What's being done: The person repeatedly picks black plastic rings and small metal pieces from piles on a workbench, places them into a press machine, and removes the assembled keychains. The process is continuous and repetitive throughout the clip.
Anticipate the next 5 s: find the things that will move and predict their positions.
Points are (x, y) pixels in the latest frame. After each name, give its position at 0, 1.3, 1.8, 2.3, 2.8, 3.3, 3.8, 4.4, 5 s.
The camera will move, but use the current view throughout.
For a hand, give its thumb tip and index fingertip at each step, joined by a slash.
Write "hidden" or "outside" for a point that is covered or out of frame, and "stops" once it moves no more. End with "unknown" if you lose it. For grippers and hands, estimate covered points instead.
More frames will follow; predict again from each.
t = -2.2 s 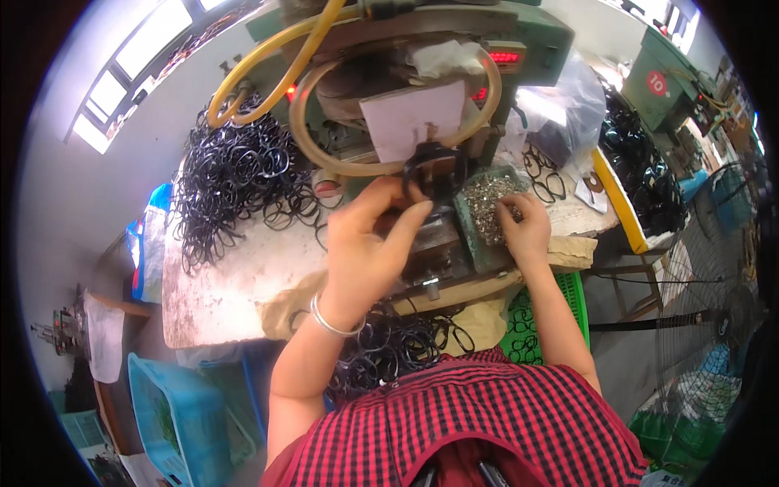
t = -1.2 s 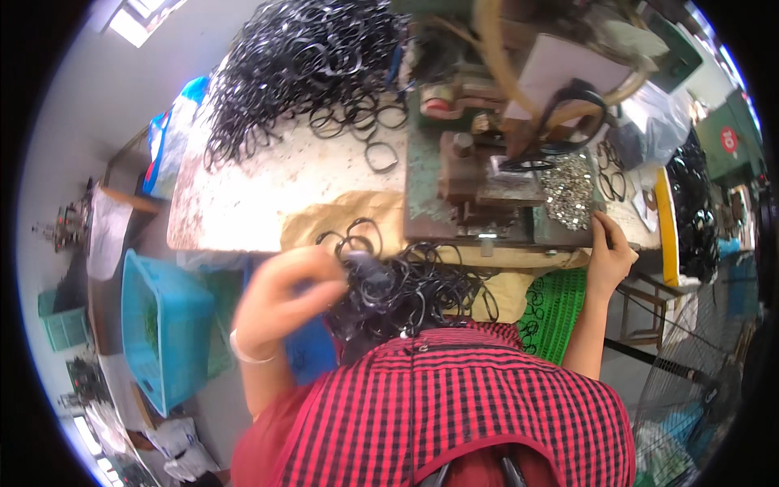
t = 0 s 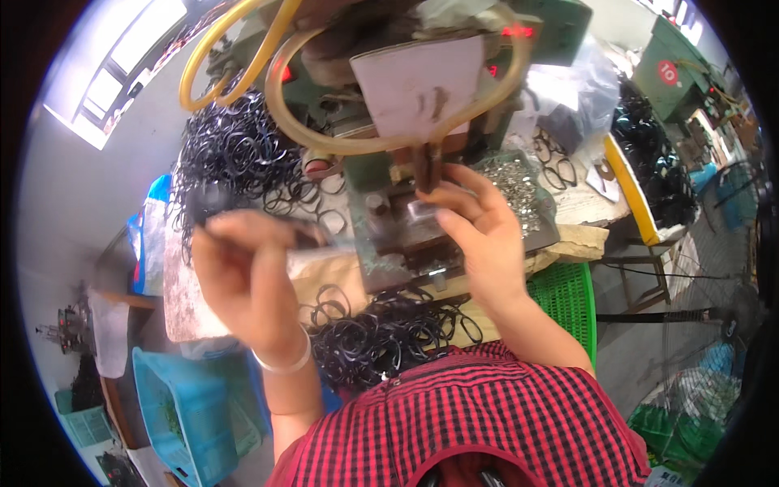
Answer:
black plastic eyeglass frame: (258, 222) (308, 375) hidden hidden hidden hidden hidden hidden hidden
black plastic eyeglass frame: (332, 209) (332, 209) (332, 209) (331, 215) (385, 217) (451, 157) (468, 160) (468, 160) (438, 166)
left hand: (264, 249)/(246, 224) (332, 433)/(330, 450) (263, 406)/(256, 380) (322, 233)/(327, 226) (355, 248)/(345, 229) (421, 188)/(413, 173) (370, 247)/(366, 226) (281, 206)/(289, 203) (291, 211)/(293, 206)
right hand: (439, 215)/(447, 170) (318, 345)/(317, 342) (501, 286)/(496, 284) (519, 228)/(525, 223) (513, 205)/(518, 203) (529, 186)/(527, 180) (509, 201)/(512, 195) (531, 210)/(531, 202) (470, 197)/(466, 183)

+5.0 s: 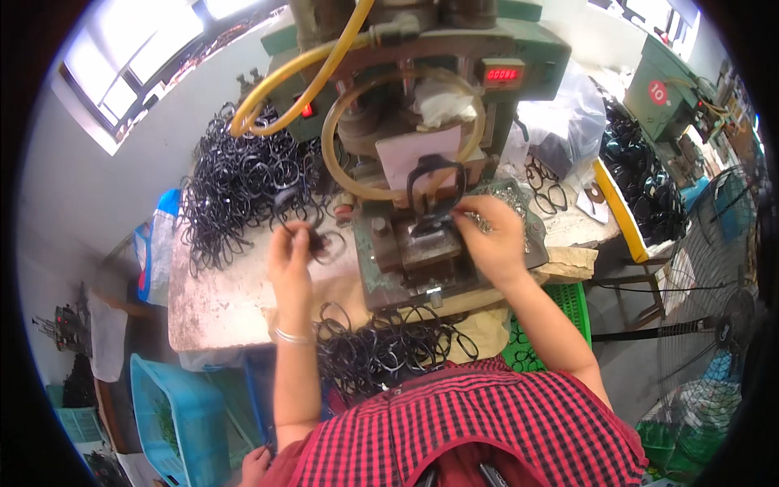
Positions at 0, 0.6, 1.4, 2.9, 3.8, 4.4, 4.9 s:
black plastic eyeglass frame: (310, 234) (294, 195) (457, 182) (440, 195) hidden hidden hidden
black plastic eyeglass frame: hidden hidden hidden (315, 251) (432, 194) (441, 196) (441, 196)
left hand: (303, 232)/(305, 228) (301, 219)/(292, 212) (441, 216)/(428, 206) (295, 245)/(294, 244) (428, 226)/(419, 218) (323, 284)/(309, 265) (290, 268)/(295, 265)
right hand: (463, 222)/(459, 210) (430, 224)/(434, 196) (511, 212)/(512, 210) (449, 224)/(453, 200) (506, 222)/(509, 218) (516, 227)/(511, 221) (507, 222)/(507, 215)

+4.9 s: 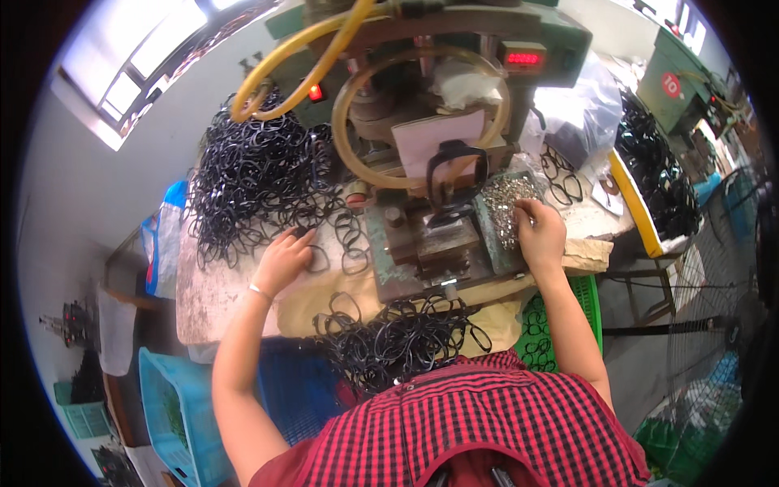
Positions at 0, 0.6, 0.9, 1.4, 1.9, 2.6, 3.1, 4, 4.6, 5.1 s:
black plastic eyeglass frame: (307, 248) (290, 221) (291, 223) (395, 223) (452, 186) (462, 178) (462, 178) (462, 178) hidden hidden
black plastic eyeglass frame: hidden hidden hidden hidden hidden hidden (301, 224) (305, 215) (448, 182) (454, 180)
left hand: (299, 258)/(304, 255) (295, 218)/(287, 218) (293, 233)/(289, 225) (386, 235)/(364, 225) (441, 214)/(427, 207) (271, 254)/(264, 246) (314, 227)/(309, 229) (304, 224)/(294, 215) (441, 215)/(428, 205) (331, 256)/(322, 238)
right hand: (523, 211)/(523, 204) (478, 203)/(472, 179) (456, 208)/(456, 173) (510, 222)/(508, 202) (511, 213)/(519, 210) (533, 217)/(534, 210) (537, 234)/(541, 226) (450, 211)/(453, 180) (518, 219)/(522, 213) (525, 216)/(527, 211)

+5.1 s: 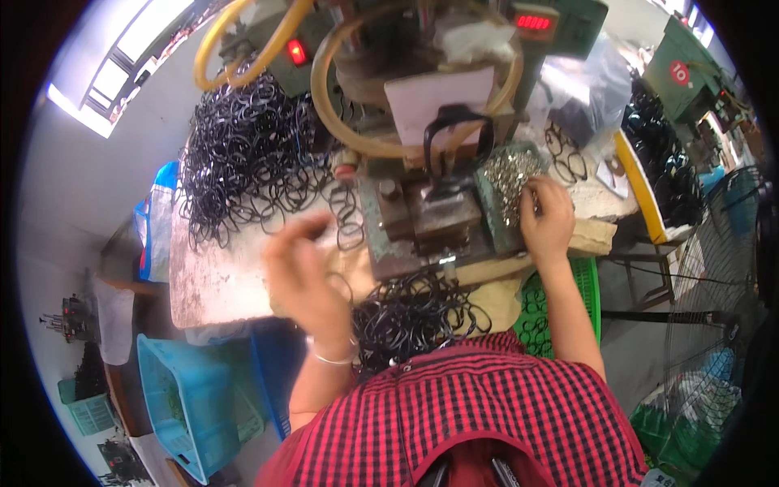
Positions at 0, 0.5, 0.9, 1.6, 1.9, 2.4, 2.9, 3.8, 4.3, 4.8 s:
black plastic eyeglass frame: hidden (332, 195) (303, 209) (286, 153) (429, 180) (455, 143) (460, 150) (439, 154) hidden hidden
black plastic eyeglass frame: hidden hidden (347, 218) (347, 218) (347, 217) (346, 217) (346, 217) (323, 218) (301, 196) (447, 144)
left hand: (317, 236)/(306, 217) (330, 190)/(323, 189) (287, 204)/(284, 201) (302, 174)/(281, 169) (415, 212)/(405, 200) (440, 186)/(429, 171) (327, 233)/(341, 226) (308, 218)/(303, 222) (309, 207)/(298, 197) (436, 182)/(423, 170)
right hand: (527, 192)/(530, 186) (543, 200)/(545, 192) (529, 223)/(527, 212) (445, 189)/(447, 157) (523, 197)/(525, 184) (526, 180)/(529, 176) (531, 192)/(533, 182) (462, 187)/(466, 160) (457, 202)/(456, 167) (520, 192)/(524, 186)

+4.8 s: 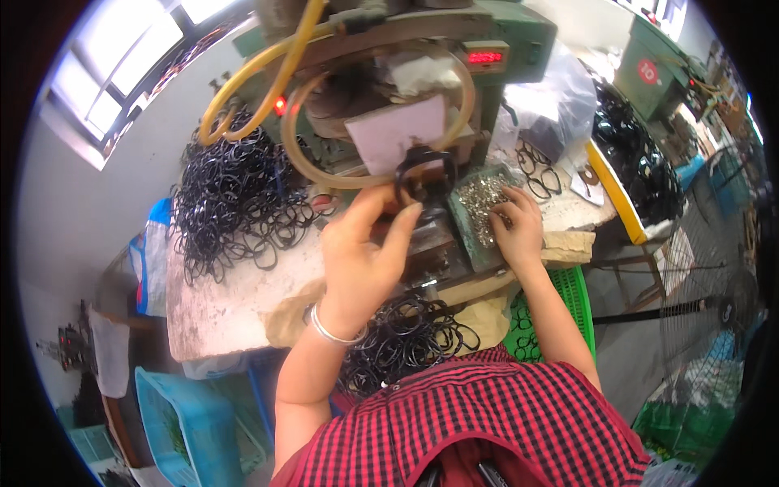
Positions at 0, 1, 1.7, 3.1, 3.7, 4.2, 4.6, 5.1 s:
black plastic eyeglass frame: hidden (306, 214) (293, 248) (436, 184) (436, 184) (422, 186) hidden hidden
black plastic eyeglass frame: hidden hidden hidden (294, 258) (305, 252) (309, 248) (283, 204) (304, 179)
left hand: (413, 213)/(401, 204) (308, 236)/(313, 228) (288, 241)/(289, 241) (230, 259)/(228, 251) (295, 269)/(299, 264) (296, 246)/(291, 244) (290, 224)/(277, 214) (314, 205)/(294, 198)
right hand: (497, 216)/(501, 210) (543, 240)/(544, 234) (440, 216)/(443, 191) (502, 212)/(504, 208) (541, 241)/(540, 234) (442, 214)/(443, 186) (416, 219)/(422, 180) (504, 221)/(506, 211)

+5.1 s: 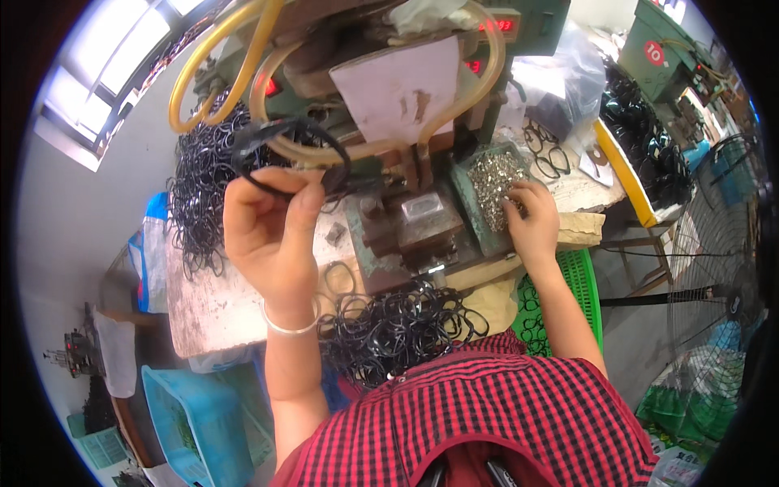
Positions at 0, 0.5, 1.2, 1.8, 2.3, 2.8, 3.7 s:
black plastic eyeglass frame: (296, 161) (266, 222) (286, 175) (299, 171) (289, 207) (401, 190) (439, 164)
left hand: (307, 189)/(284, 183) (276, 240)/(262, 233) (298, 188)/(281, 179) (310, 194)/(287, 184) (305, 219)/(291, 211) (398, 221)/(385, 211) (254, 218)/(248, 212)
right hand: (511, 199)/(514, 189) (501, 185)/(506, 184) (422, 204)/(423, 196) (424, 202)/(414, 188) (440, 206)/(438, 197) (511, 197)/(515, 188) (525, 184)/(528, 178)

